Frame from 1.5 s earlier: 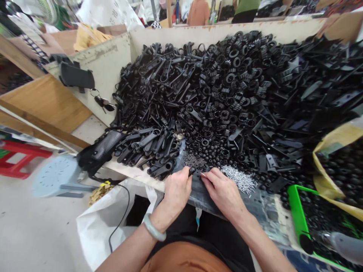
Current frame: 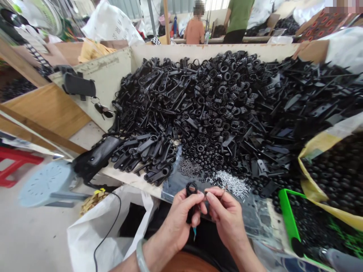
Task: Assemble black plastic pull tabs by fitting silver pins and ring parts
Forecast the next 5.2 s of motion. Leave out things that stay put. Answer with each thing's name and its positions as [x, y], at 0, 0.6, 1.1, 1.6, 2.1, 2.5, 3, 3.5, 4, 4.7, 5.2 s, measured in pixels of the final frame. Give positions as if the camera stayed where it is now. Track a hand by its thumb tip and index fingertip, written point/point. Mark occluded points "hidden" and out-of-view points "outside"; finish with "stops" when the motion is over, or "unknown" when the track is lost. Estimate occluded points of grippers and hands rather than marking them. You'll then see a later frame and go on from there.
black plastic pull tab with ring end: [191, 200] [193, 205] [195, 206] [200, 212] [202, 210] [202, 210] [197, 204] [198, 203] [197, 203] [197, 202] [196, 200]
thin metal pick tool: [223, 193] [224, 205] [226, 212] [233, 208] [221, 216] [214, 216] [205, 216] [205, 207] [205, 208] [203, 208] [201, 205]
left hand: [204, 192]/[199, 200] [208, 201]/[205, 209] [208, 201]/[204, 208] [207, 226]/[213, 212] [209, 227]/[210, 216] [207, 219]/[209, 218] [201, 206]/[201, 212] [202, 204]/[203, 209] [202, 205]/[202, 211] [202, 202]/[201, 210] [200, 200]/[200, 208]
right hand: [208, 194]/[205, 194] [209, 207]/[205, 205] [210, 208]/[206, 205] [218, 208]/[216, 208] [210, 210]/[208, 207] [212, 213]/[207, 217] [211, 217]/[199, 206] [221, 220]/[205, 204] [220, 218]/[204, 205] [221, 220]/[204, 205] [217, 216]/[202, 204]

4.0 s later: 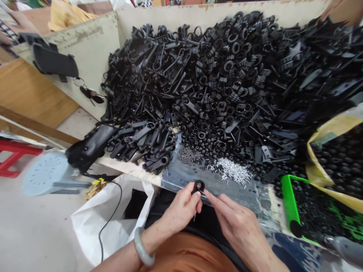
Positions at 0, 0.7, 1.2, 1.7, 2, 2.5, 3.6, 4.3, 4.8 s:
black plastic pull tab with ring end: [197, 190] [197, 189] [196, 187] [196, 188] [197, 188] [197, 188] [149, 201] [187, 192] [173, 190]
thin metal pick tool: [205, 195] [203, 195] [202, 192] [202, 193] [203, 194] [204, 195] [174, 177] hidden hidden
left hand: [202, 192]/[202, 197] [202, 189]/[201, 196] [200, 187]/[200, 195] [200, 188]/[199, 194] [201, 189]/[202, 194] [200, 189]/[200, 195] [149, 192]/[161, 190] [195, 185]/[199, 185] unknown
right hand: [220, 204]/[204, 192] [221, 206]/[204, 192] [217, 202]/[202, 191] [215, 205]/[200, 192] [218, 210]/[203, 190] [221, 213]/[204, 191] [173, 175]/[172, 176] [232, 155]/[227, 152] [229, 127]/[230, 133]

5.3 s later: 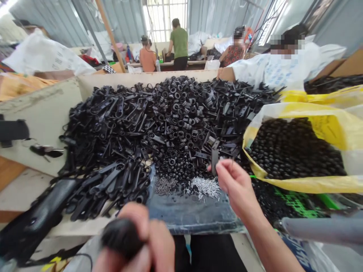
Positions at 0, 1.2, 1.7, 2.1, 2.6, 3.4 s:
black plastic pull tab with ring end: [122, 238] [177, 215] [182, 237] [189, 233] [186, 235] [184, 228]
thin metal pick tool: hidden [205, 208] [202, 212] [200, 215] hidden hidden
flat black plastic cover plate: [215, 161] [183, 221] [188, 239] [194, 235] [189, 233] [188, 230]
left hand: [165, 221]/[168, 221] [185, 212]/[192, 208] [193, 229]/[202, 218] [198, 239]/[204, 240] [195, 236]/[202, 222] [192, 228]/[199, 233]
right hand: [216, 165]/[213, 170] [188, 222]/[189, 226] [189, 222]/[185, 220] [189, 236]/[184, 222] [188, 236]/[185, 225] [187, 218]/[188, 221]

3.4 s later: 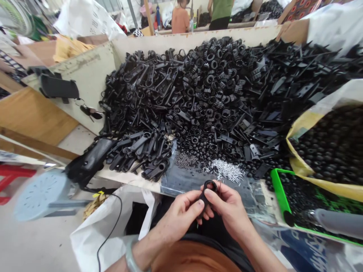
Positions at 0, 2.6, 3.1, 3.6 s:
black plastic pull tab with ring end: [206, 195] [198, 193] [203, 191] [203, 191]
left hand: [210, 199]/[214, 205] [140, 182]/[147, 196] [81, 183]/[87, 180] [172, 195]/[174, 189]
right hand: [205, 190]/[204, 193] [211, 198]/[208, 191] unknown

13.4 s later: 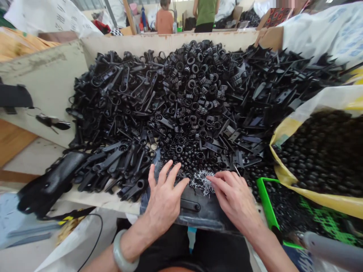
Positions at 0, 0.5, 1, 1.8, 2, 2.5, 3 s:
left hand: [177, 187]/[188, 179] [180, 189]/[191, 180] [182, 205]/[187, 199] [191, 205]/[194, 199] [189, 203]/[192, 197] [189, 201]/[193, 198] [186, 186]/[191, 182]
right hand: [213, 182]/[206, 178] [215, 185]/[205, 181] [204, 190]/[195, 189] [207, 184]/[199, 179] [194, 176]/[188, 172] [239, 171]/[232, 166] [209, 165]/[204, 165]

